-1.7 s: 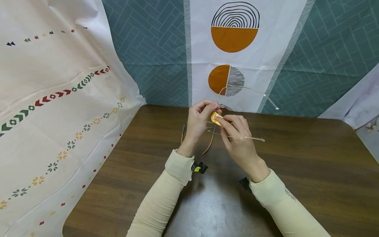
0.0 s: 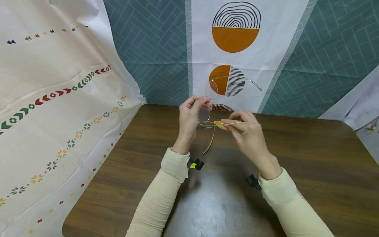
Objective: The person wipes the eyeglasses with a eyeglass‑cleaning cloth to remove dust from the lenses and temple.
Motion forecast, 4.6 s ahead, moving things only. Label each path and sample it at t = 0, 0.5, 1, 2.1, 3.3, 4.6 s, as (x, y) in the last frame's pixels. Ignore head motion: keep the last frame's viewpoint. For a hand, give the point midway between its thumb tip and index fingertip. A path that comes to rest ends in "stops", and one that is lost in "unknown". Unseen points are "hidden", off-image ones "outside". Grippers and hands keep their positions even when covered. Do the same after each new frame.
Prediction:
thin wire-rimmed round eyeglasses: (220, 101) (219, 101) (215, 96) (238, 109) (238, 128) (236, 131)
yellow cleaning cloth: (221, 125) (227, 130) (231, 142) (227, 163) (215, 174) (215, 180)
left hand: (205, 99) (203, 98) (201, 96) (227, 104) (237, 119) (234, 123)
right hand: (222, 124) (232, 122) (233, 132) (225, 150) (201, 180) (207, 199)

